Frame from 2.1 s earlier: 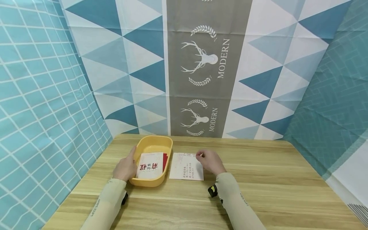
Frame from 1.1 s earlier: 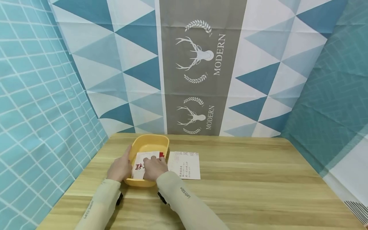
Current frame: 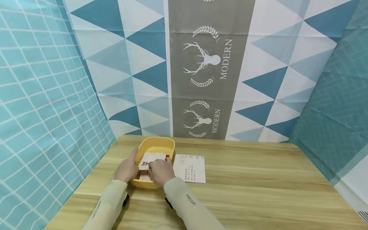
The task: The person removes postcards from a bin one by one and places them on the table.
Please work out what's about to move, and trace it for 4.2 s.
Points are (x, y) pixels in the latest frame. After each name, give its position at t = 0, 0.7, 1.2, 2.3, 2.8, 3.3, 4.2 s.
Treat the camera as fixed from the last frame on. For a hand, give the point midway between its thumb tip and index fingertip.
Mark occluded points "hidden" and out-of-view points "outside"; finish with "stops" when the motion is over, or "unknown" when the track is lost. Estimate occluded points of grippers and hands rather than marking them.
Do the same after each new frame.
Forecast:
white postcard with large red Chinese characters: (151, 160) (150, 164) (149, 164) (157, 157) (176, 149) (190, 149) (204, 166)
right hand: (147, 173) (149, 172) (145, 173) (158, 159) (179, 152) (195, 148) (207, 162)

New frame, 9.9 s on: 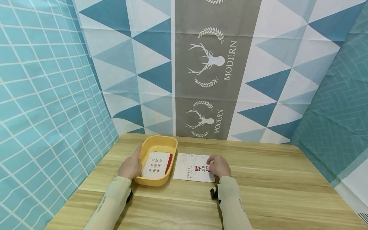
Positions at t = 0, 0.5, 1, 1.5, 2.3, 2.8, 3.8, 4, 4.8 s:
white postcard with three rows of small red Chinese characters: (156, 165) (156, 165) (156, 165) (155, 161) (154, 161) (155, 160) (149, 159) (149, 159) (154, 159)

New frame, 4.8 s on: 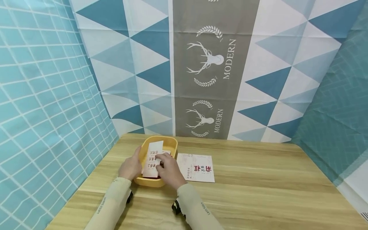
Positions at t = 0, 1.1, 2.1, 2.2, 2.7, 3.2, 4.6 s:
white postcard with three rows of small red Chinese characters: (153, 159) (175, 141) (209, 141) (213, 141) (218, 145) (212, 156) (209, 167)
right hand: (152, 162) (181, 143) (216, 141) (220, 142) (225, 145) (218, 157) (215, 165)

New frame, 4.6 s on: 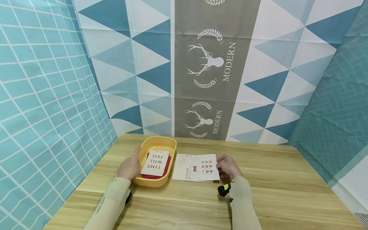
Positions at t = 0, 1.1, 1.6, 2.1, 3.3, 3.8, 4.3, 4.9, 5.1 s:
right hand: (214, 165) (214, 167) (214, 167) (214, 167) (215, 167) (215, 168) (214, 168) (212, 163) (205, 160)

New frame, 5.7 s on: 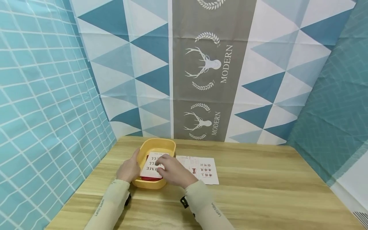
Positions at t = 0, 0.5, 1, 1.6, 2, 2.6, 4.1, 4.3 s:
right hand: (153, 169) (149, 177) (152, 178) (152, 179) (152, 178) (151, 177) (150, 166) (150, 166)

